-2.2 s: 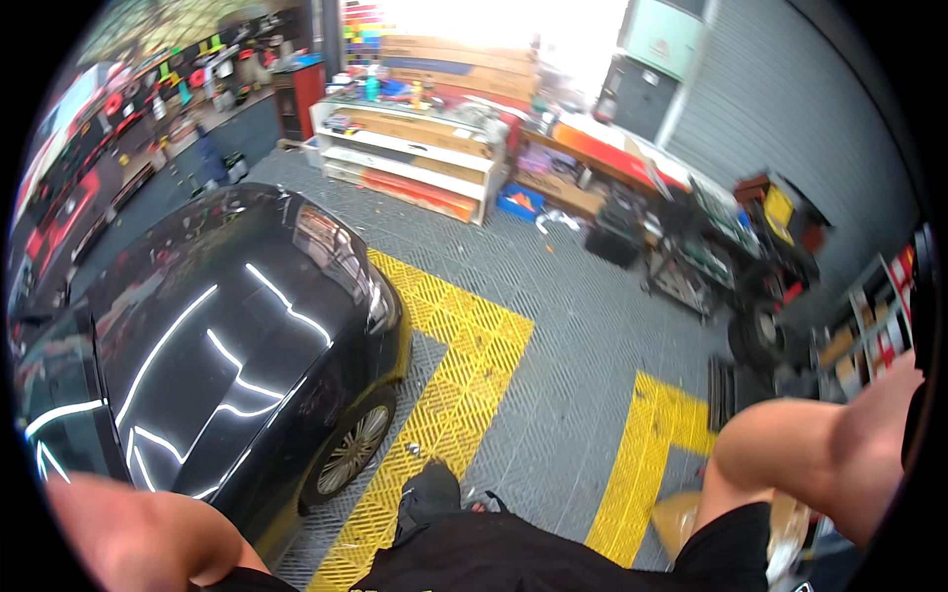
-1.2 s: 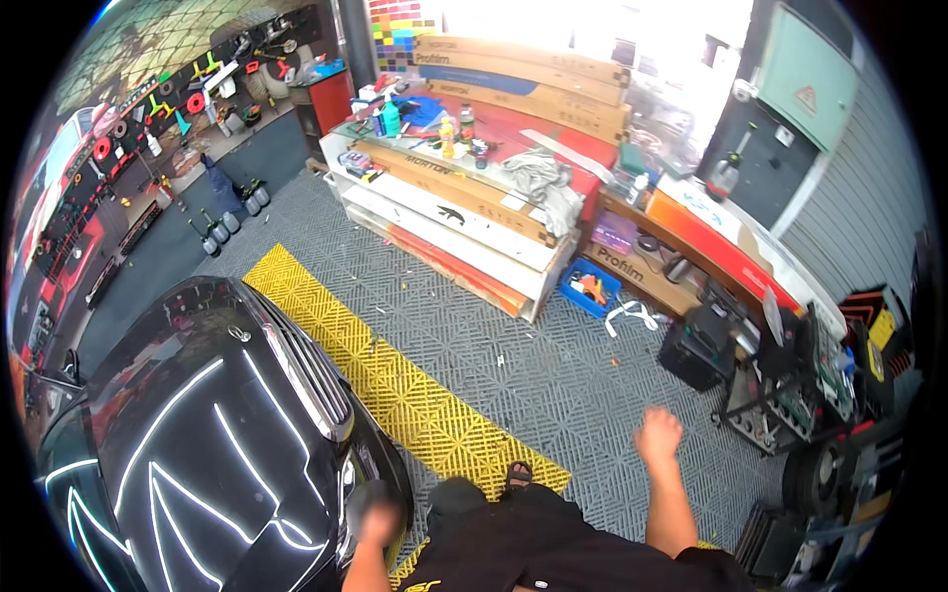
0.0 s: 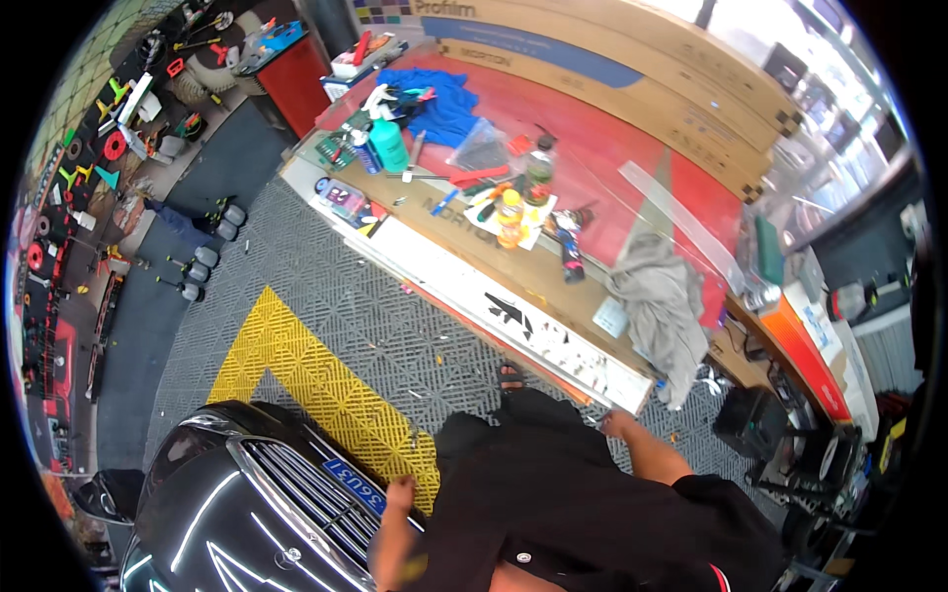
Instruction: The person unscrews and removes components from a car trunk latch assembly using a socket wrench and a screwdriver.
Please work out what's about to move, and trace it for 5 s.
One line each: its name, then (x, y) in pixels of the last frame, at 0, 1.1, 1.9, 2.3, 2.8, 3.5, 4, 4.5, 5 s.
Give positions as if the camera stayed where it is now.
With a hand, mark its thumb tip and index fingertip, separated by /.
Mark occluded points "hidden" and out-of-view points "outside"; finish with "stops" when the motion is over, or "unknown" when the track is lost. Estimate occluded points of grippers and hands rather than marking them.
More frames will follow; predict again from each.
black socket screwdriver with red-handled ratchet attached: (338, 149) (338, 149) (338, 149) (338, 149) (338, 149) (313, 165) (330, 179) (331, 184) (373, 168)
small metal socket bit: hidden hidden hidden hidden hidden hidden hidden (370, 135) (315, 156)
left hand: (406, 476)/(405, 477) (317, 207)/(320, 211) (275, 308)/(275, 309) (309, 180)/(312, 177) (341, 145)/(341, 145) (299, 140)/(303, 145) (353, 137)/(357, 134) (367, 141)/(370, 136) (319, 158)/(321, 155)
right hand: (594, 430)/(596, 423) (450, 266)/(460, 267) (441, 282)/(443, 286) (392, 297)/(401, 302) (340, 308)/(351, 318) (304, 142)/(319, 137) (317, 162)/(327, 166) (319, 161)/(330, 166) (341, 149)/(347, 138)

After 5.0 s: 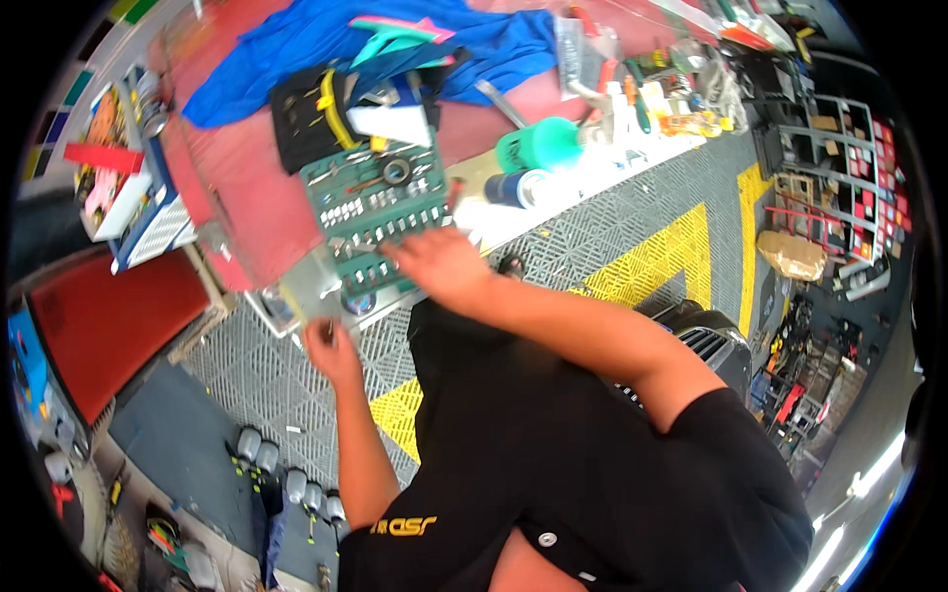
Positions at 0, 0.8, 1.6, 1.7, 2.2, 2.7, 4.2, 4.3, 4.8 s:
black socket screwdriver with red-handled ratchet attached: (430, 219) (373, 225) hidden hidden hidden hidden hidden hidden hidden
left hand: (337, 323)/(329, 319) (424, 318)/(427, 319) (613, 208)/(610, 210) (655, 202)/(651, 204) (755, 213)/(752, 214) (754, 259)/(753, 259) (764, 383)/(763, 381) (762, 395)/(760, 394) (749, 400)/(748, 398)
right hand: (422, 267)/(396, 246) (633, 344)/(631, 337) (680, 324)/(674, 324) (689, 336)/(683, 337) (687, 325)/(679, 327) (752, 344)/(749, 345) (730, 405)/(727, 403) (728, 406)/(727, 405) (750, 473)/(750, 474)

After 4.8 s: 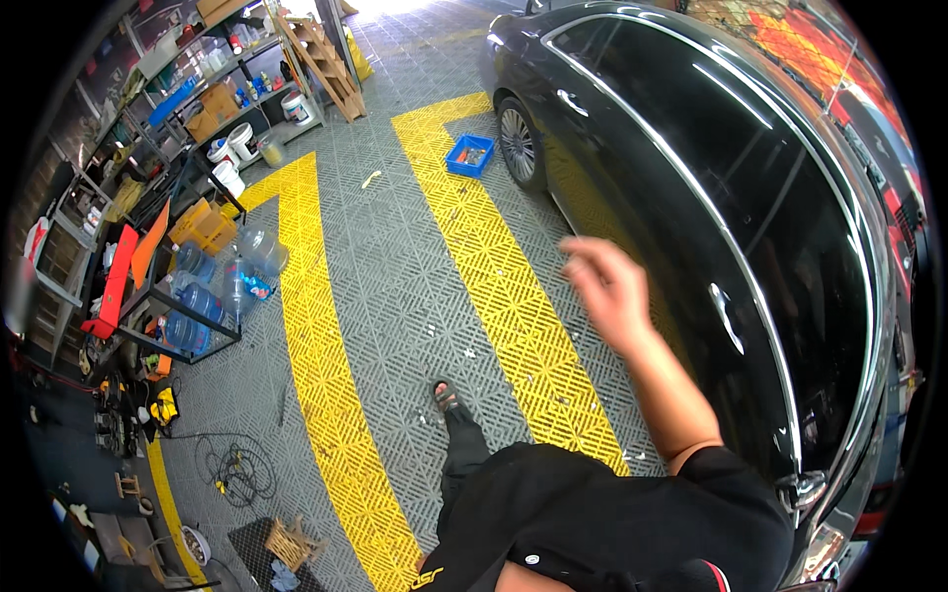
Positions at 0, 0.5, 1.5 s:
left hand: (433, 533)/(436, 535) (330, 290)/(329, 289) (346, 142)/(344, 145)
right hand: (574, 266)/(569, 247) (421, 21)/(405, 10) (467, 143)/(475, 150)

